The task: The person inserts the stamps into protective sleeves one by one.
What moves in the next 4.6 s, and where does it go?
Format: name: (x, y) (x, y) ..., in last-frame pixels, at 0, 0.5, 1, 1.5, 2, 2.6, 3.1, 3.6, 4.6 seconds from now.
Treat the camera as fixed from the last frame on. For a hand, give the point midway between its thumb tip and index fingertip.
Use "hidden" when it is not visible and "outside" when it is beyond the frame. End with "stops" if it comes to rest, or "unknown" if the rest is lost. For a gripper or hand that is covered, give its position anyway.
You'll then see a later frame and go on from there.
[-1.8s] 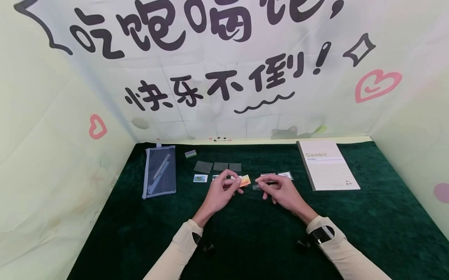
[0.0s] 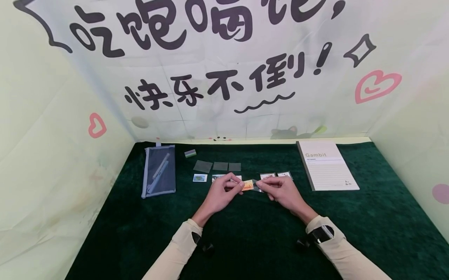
left hand: (244, 184) (245, 185) (247, 188) (247, 188) (249, 192) (250, 193) (250, 195) (251, 195) (243, 186)

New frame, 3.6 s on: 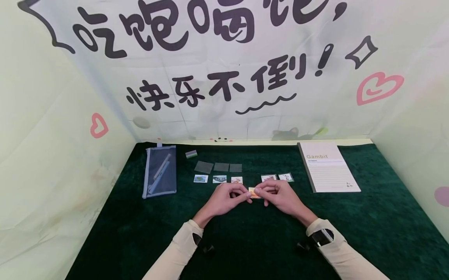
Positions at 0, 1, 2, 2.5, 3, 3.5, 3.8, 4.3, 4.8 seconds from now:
orange stamp: (253, 193) (254, 186) (249, 179) stops
white and red stamp: (237, 180) (237, 180) (238, 179) (237, 177) (237, 176) (245, 180) (246, 179) (250, 180) (250, 181)
clear protective sleeve: (255, 193) (255, 186) (250, 179) stops
clear protective sleeve: (236, 168) (236, 168) (236, 168) (235, 167) (242, 171) (258, 182) (259, 182) (259, 185) (258, 186)
left hand: (252, 197) (244, 187) (239, 180) (236, 178) (237, 177) (249, 179) stops
right hand: (257, 191) (255, 183) (246, 172) (240, 167) (246, 172) (260, 185) (262, 184) (263, 186) (262, 188)

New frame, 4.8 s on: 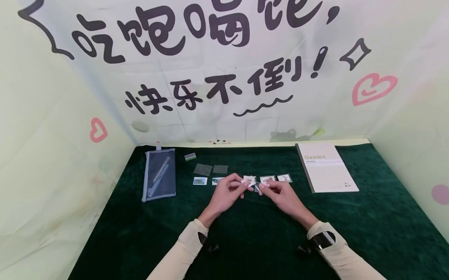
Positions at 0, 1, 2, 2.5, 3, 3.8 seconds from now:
white and red stamp: (248, 183) (252, 186) (254, 188) stops
left hand: (248, 184) (251, 189) (253, 191) stops

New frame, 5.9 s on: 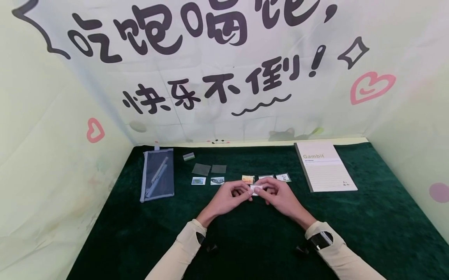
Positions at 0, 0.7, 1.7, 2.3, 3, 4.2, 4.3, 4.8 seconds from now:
white and red stamp: (255, 190) (243, 178) (231, 180) stops
blue-green landscape stamp: (217, 180) hidden (217, 181) (216, 179) (222, 177) (246, 190) stops
clear protective sleeve: (256, 190) (243, 178) (231, 180) stops
clear protective sleeve: (218, 169) (218, 169) (218, 169) (218, 168) (227, 171) (259, 191) stops
left hand: (253, 194) (229, 182) (219, 180) (216, 177) (221, 176) (245, 186) stops
right hand: (256, 188) (245, 175) (233, 177) (223, 167) (229, 169) (263, 189) stops

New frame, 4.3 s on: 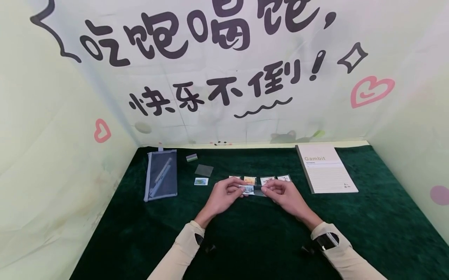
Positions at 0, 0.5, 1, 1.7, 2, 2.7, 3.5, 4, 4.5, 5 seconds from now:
blue-green landscape stamp: (248, 190) (248, 187) (248, 186) (249, 188) (250, 189) (251, 190) (252, 192) (255, 193) stops
left hand: (246, 186) (245, 185) (245, 184) (246, 187) (246, 187) (247, 188) (249, 191) (251, 193) stops

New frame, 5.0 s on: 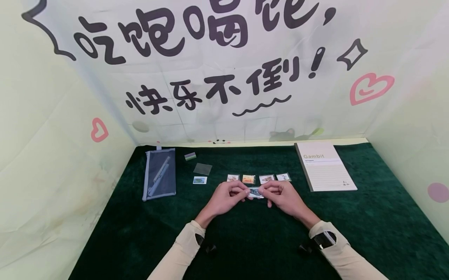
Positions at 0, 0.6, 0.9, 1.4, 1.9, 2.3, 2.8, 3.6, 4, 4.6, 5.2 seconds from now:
blue-green landscape stamp: (255, 193) (255, 193) (256, 194) (255, 195) (256, 195) (256, 196) (255, 195) (250, 188) (230, 177) (217, 178) (214, 181)
clear protective sleeve: (256, 193) (257, 193) (256, 194) (256, 195) (257, 195) (256, 196) (256, 195) (251, 188) (230, 177) (217, 178) (214, 181)
left hand: (251, 192) (251, 194) (252, 194) (252, 195) (252, 196) (253, 197) (252, 196) (245, 188) (211, 175) (203, 178) (201, 177)
right hand: (260, 191) (260, 191) (260, 191) (260, 192) (260, 193) (260, 194) (259, 193) (252, 185) (233, 174) (218, 176) (212, 172)

